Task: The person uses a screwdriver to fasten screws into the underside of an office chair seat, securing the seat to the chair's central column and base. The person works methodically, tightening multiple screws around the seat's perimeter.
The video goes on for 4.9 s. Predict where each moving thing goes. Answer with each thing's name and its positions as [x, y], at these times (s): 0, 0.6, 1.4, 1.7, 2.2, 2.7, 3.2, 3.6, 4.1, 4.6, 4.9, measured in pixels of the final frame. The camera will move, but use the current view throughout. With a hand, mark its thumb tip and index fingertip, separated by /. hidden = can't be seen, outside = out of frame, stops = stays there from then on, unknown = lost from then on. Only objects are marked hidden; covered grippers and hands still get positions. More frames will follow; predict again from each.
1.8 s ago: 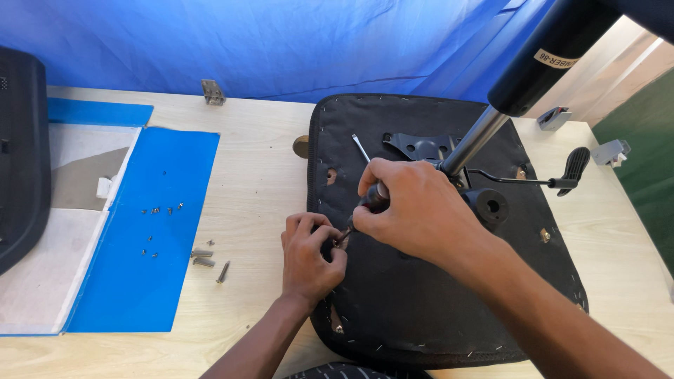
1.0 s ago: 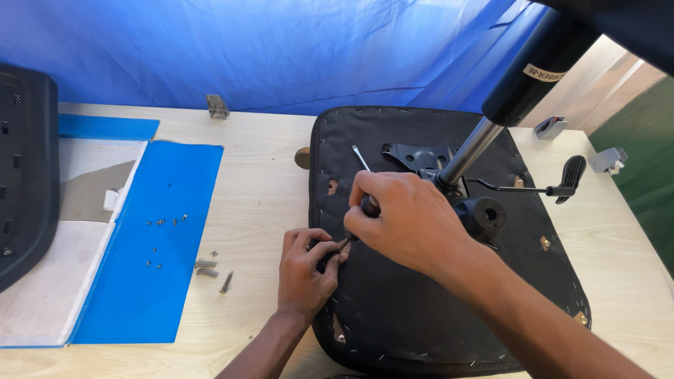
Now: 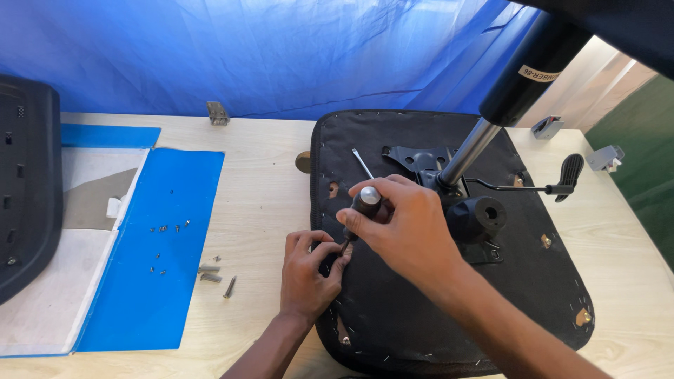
screwdriver with dark red and black handle and silver cap: [361, 212] [363, 217] [359, 214] [354, 224] [351, 226] [357, 218] [351, 218] [343, 227] [337, 231] [356, 224] [357, 213]
right hand: [343, 215]/[356, 194] [356, 222]/[349, 192] [351, 218]/[353, 177] [328, 228]/[341, 191] [334, 230]/[344, 190] [348, 226]/[365, 189] [344, 229]/[355, 187] [329, 230]/[342, 193] [316, 234]/[333, 196] [333, 224]/[358, 189] [354, 216]/[359, 180]

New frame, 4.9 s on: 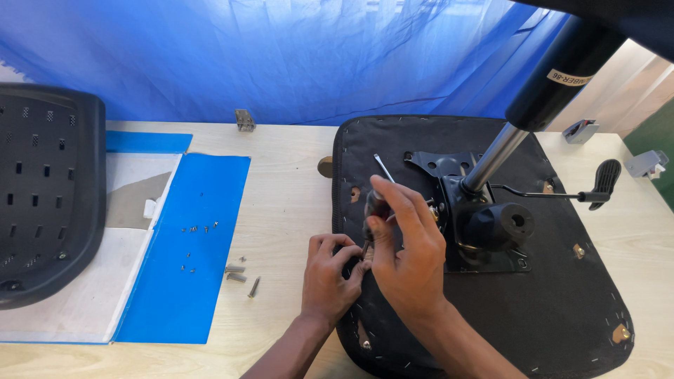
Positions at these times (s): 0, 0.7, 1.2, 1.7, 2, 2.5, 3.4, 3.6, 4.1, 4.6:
right hand: [372, 217]/[377, 181] [367, 221]/[371, 183] [363, 221]/[367, 180] [366, 222]/[372, 184] [355, 223]/[374, 190] [355, 224]/[379, 186] [366, 223]/[377, 184] [371, 221]/[380, 180] [379, 215]/[398, 179] [369, 216]/[392, 181]

